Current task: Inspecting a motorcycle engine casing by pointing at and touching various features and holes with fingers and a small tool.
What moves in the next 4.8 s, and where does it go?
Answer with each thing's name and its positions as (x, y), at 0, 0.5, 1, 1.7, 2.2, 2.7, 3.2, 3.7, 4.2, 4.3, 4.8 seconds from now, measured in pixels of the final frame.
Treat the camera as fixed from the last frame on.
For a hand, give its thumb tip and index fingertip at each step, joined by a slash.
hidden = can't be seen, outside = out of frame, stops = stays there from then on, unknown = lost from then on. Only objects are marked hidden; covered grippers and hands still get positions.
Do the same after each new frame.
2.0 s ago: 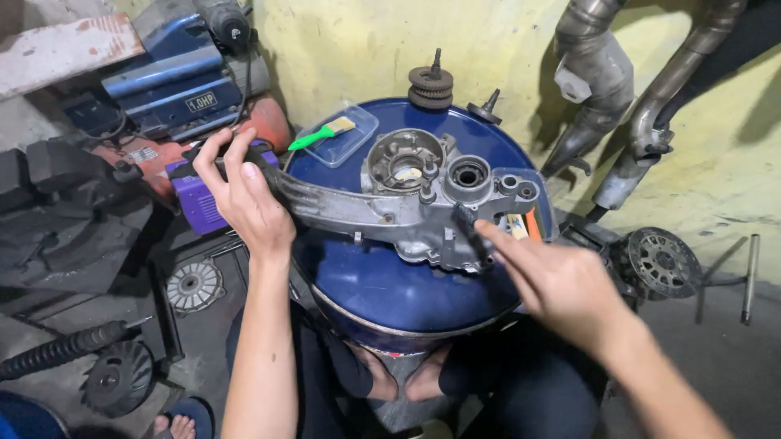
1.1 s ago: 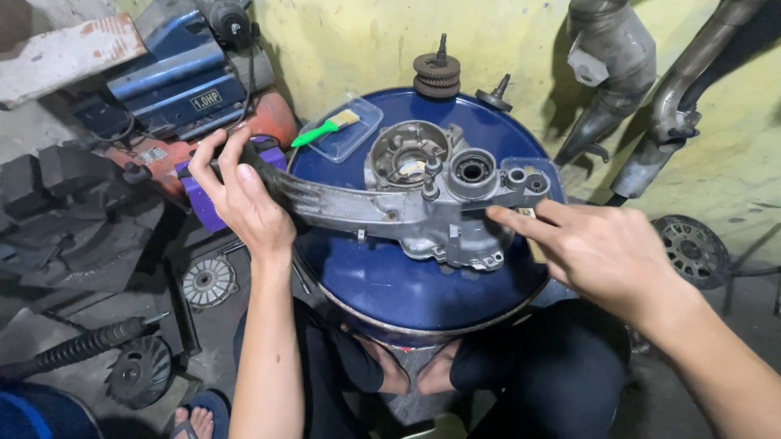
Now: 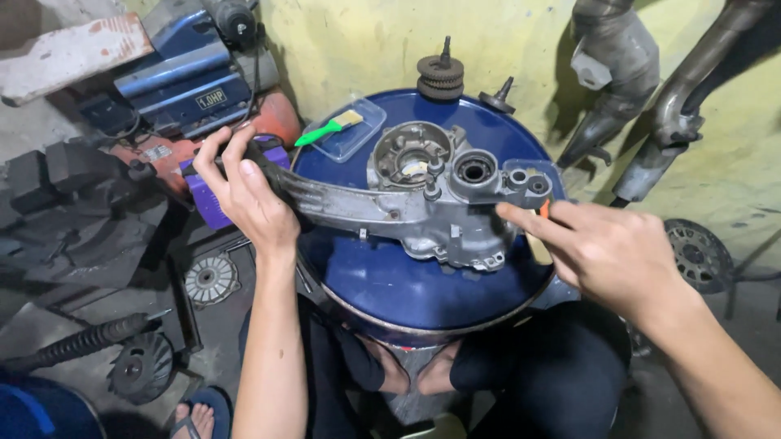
small black cleaning brush: (503, 215) (495, 208) (463, 155) (475, 160) (526, 170) (502, 150) (523, 176) (505, 152) (492, 150) (481, 148) (500, 149)
right hand: (554, 230)/(502, 207) (537, 218)/(494, 204) (484, 177)/(463, 158) (492, 164)/(479, 147) (549, 176)/(527, 163) (517, 159)/(492, 142) (542, 186)/(516, 171) (520, 154)/(493, 152) (513, 147)/(481, 147) (496, 143)/(471, 145) (527, 141)/(502, 147)

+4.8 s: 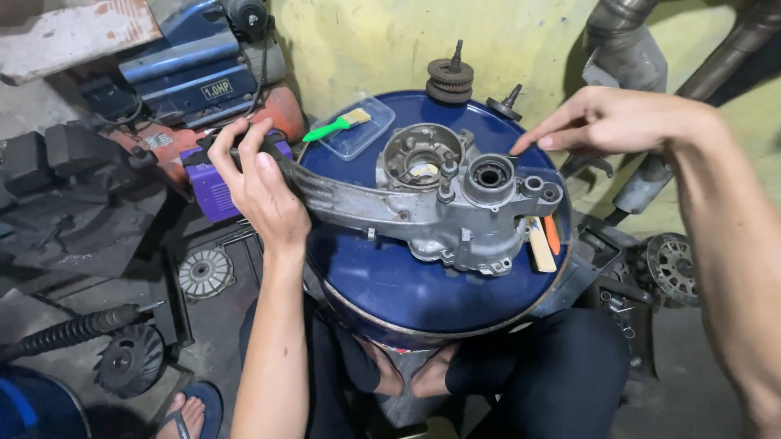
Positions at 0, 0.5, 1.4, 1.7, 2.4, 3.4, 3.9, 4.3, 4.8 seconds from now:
small black cleaning brush: (516, 155) (485, 153) (474, 211) (470, 202) (455, 221) (448, 175) (457, 192) (458, 200) (458, 194)
right hand: (544, 149)/(517, 153) (512, 180)/(489, 164) (486, 221)/(466, 208) (489, 212)/(471, 193) (469, 240)/(458, 217) (469, 196)/(453, 186) (453, 264)/(458, 198) (441, 271)/(453, 206) (444, 260)/(458, 198)

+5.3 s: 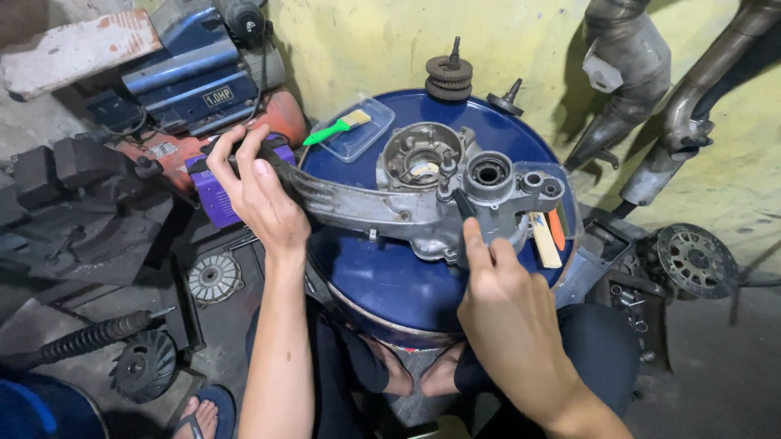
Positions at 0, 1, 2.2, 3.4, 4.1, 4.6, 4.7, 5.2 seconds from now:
small black cleaning brush: (467, 215) (507, 237) (506, 230) (504, 241) (502, 243) (457, 227) (464, 230) (483, 242)
right hand: (495, 279)/(471, 219) (571, 274)/(520, 245) (573, 272)/(523, 235) (565, 281)/(520, 242) (557, 280)/(519, 244) (505, 254)/(468, 238) (513, 264)/(476, 245) (531, 271)/(496, 244)

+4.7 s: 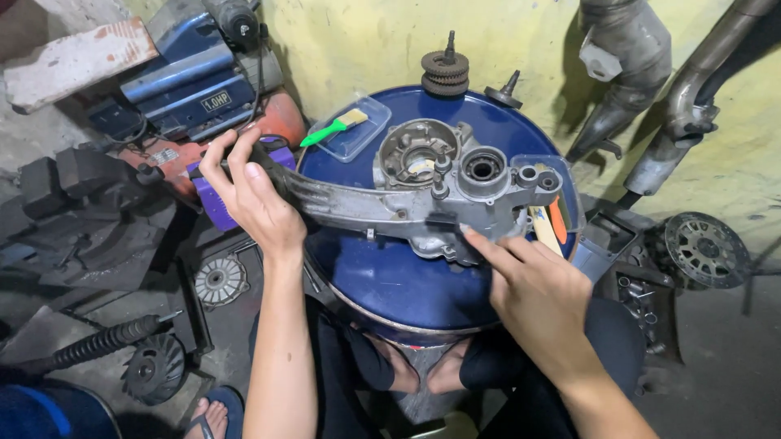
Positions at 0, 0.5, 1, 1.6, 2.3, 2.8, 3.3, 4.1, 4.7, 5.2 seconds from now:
small black cleaning brush: (456, 227) (477, 239) (465, 246) (506, 241) (510, 256) (513, 234) (512, 232) (496, 244) (518, 245) (523, 225)
left hand: (246, 168)/(256, 131) (243, 166)/(259, 130) (245, 166)/(257, 129) (245, 165)/(258, 130) (248, 168)/(256, 131) (249, 163)/(259, 128) (251, 158)/(259, 126) (237, 150)/(256, 123) stops
right hand: (507, 259)/(469, 241) (526, 266)/(489, 240) (511, 273)/(479, 248) (564, 272)/(533, 246) (517, 274)/(508, 280) (519, 250)/(509, 267) (517, 248)/(506, 258) (506, 262)/(500, 268) (529, 256)/(516, 268) (536, 233)/(525, 246)

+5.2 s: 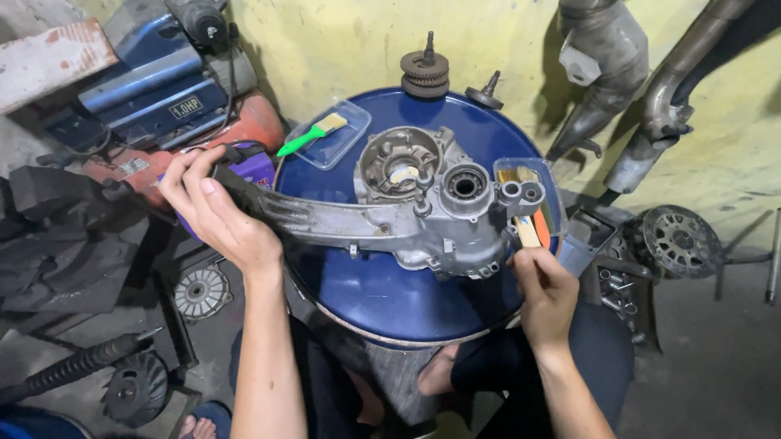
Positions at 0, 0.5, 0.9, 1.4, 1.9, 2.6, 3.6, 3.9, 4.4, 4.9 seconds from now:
small black cleaning brush: (508, 241) (505, 242) (499, 267) (499, 253) (496, 254) (498, 266) (517, 276) (502, 287) (484, 296) (472, 297)
right hand: (521, 249)/(510, 262) (519, 253)/(504, 268) (511, 281)/(499, 296) (510, 265)/(497, 279) (507, 269)/(499, 286) (509, 281)/(498, 299) (523, 290)/(515, 311) (510, 301)/(505, 318) (493, 311)/(491, 327) (481, 309)/(476, 333)

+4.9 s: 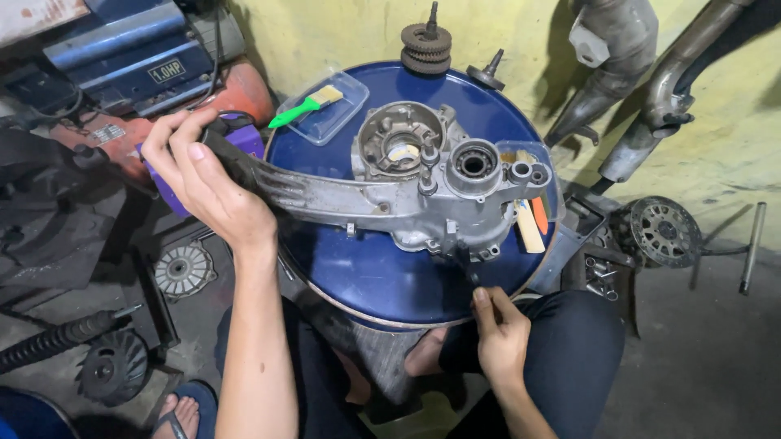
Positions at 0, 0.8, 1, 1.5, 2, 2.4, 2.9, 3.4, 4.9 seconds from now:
small black cleaning brush: (472, 278) (470, 281) (481, 280) (497, 273) (502, 237) (502, 231) (487, 260) (475, 229) (503, 247)
right hand: (481, 290)/(475, 314) (479, 294)/(473, 315) (496, 293)/(485, 312) (503, 286)/(488, 312) (508, 250)/(496, 275) (509, 244)/(496, 273) (494, 277)/(487, 294) (487, 245)/(481, 252) (510, 257)/(499, 282)

